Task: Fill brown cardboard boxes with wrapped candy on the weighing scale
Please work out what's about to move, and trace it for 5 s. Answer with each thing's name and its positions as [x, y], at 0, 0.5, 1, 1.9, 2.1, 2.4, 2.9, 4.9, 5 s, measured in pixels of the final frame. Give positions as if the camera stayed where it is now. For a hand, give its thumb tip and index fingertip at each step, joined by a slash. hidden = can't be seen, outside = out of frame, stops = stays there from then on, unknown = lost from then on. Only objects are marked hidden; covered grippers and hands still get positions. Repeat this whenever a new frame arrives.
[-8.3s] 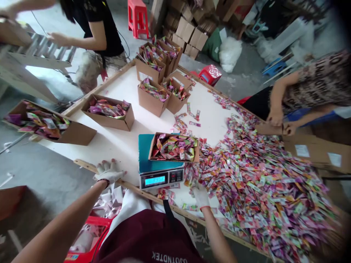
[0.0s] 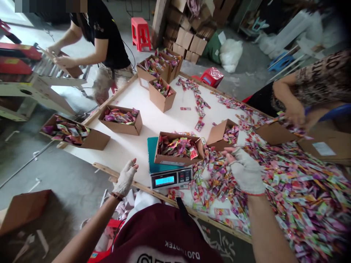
brown cardboard box of candy: [178, 149] [178, 149] [178, 149] [178, 149] [178, 149] [178, 149] [180, 150] [149, 103] [149, 103]
brown cardboard box of candy: [223, 135] [223, 135] [223, 135] [223, 135] [223, 135] [223, 135] [223, 135] [221, 141] [216, 138]
handful of wrapped candy: hidden hidden hidden [235, 155] [232, 155] [198, 145] hidden hidden hidden
left hand: [139, 165]/[136, 159] [140, 177]/[138, 171] [143, 186]/[141, 180] [141, 189]/[141, 183] [146, 185]/[145, 180] [148, 185]/[147, 180] [175, 143]/[180, 135] [143, 172]/[142, 170] [144, 173]/[143, 170]
right hand: [226, 154]/[223, 149] [209, 156]/[208, 155] unknown

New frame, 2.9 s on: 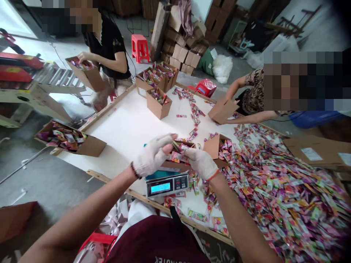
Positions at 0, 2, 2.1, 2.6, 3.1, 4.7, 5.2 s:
brown cardboard box of candy: [174, 156] [147, 111] stops
brown cardboard box of candy: [218, 149] [215, 146] [210, 144] [171, 156] [168, 154] hidden [129, 123]
brown cardboard box of candy: [223, 110] [223, 110] [223, 110] [223, 110] [223, 110] [223, 110] [207, 110]
left hand: [169, 148]/[174, 140] [138, 179]/[138, 177] [139, 180]/[138, 177] [134, 184]/[134, 180] [129, 184]/[131, 183] unknown
right hand: [187, 156]/[180, 154] [215, 157]/[214, 155] [214, 159]/[212, 157] [182, 166]/[178, 165] [181, 150]/[184, 146] [198, 131]/[198, 127] [201, 119]/[204, 120]

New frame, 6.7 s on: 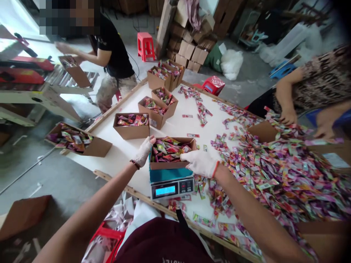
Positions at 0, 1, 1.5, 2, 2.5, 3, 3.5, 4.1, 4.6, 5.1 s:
brown cardboard box of candy: [172, 153] [171, 161] [171, 161] [171, 161] [171, 161] [171, 161] [171, 161] [171, 161] [171, 161] [172, 158]
handful of wrapped candy: hidden [167, 154] [194, 149] hidden hidden hidden hidden hidden hidden hidden
handful of wrapped candy: hidden hidden hidden hidden hidden hidden hidden [177, 162] [189, 164] hidden
right hand: [188, 163]/[182, 160] [167, 161]/[166, 150] [194, 151]/[187, 147] [251, 183]/[248, 186] [189, 161]/[183, 154] [206, 154]/[201, 152] unknown

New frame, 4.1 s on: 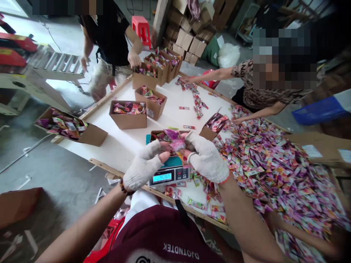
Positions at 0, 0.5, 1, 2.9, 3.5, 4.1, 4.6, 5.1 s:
brown cardboard box of candy: [171, 146] [171, 146] [169, 144] [127, 106] stops
brown cardboard box of candy: [213, 126] [213, 126] [213, 126] [215, 125] [172, 146] [174, 145] [172, 148] [175, 151]
handful of wrapped candy: [175, 143] [187, 146] hidden hidden hidden hidden hidden hidden
left hand: [169, 153]/[170, 146] [192, 154]/[191, 148] [154, 142]/[151, 132] [131, 109]/[126, 109] [141, 142]/[141, 139] [138, 154]/[138, 144] [169, 160]/[167, 158] [152, 158]/[156, 151]
right hand: [183, 150]/[176, 136] [187, 153]/[183, 142] [177, 141]/[177, 141] [206, 130]/[207, 130] [187, 160]/[182, 160] [189, 144]/[189, 130] [180, 145]/[175, 144] [223, 157]/[224, 150]

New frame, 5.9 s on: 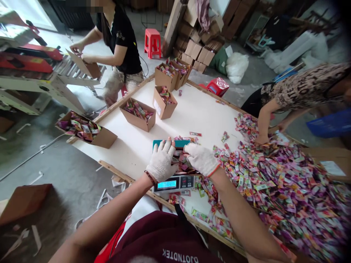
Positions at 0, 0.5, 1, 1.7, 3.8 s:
brown cardboard box of candy: [178, 160] [181, 154] [183, 159] [184, 165] [139, 113]
brown cardboard box of candy: [247, 229] [247, 229] [247, 229] [247, 229] [246, 206]
left hand: [175, 165]/[175, 143] [167, 153]/[163, 139] [148, 162]/[145, 148] [163, 163]/[155, 146] [143, 152]/[143, 152]

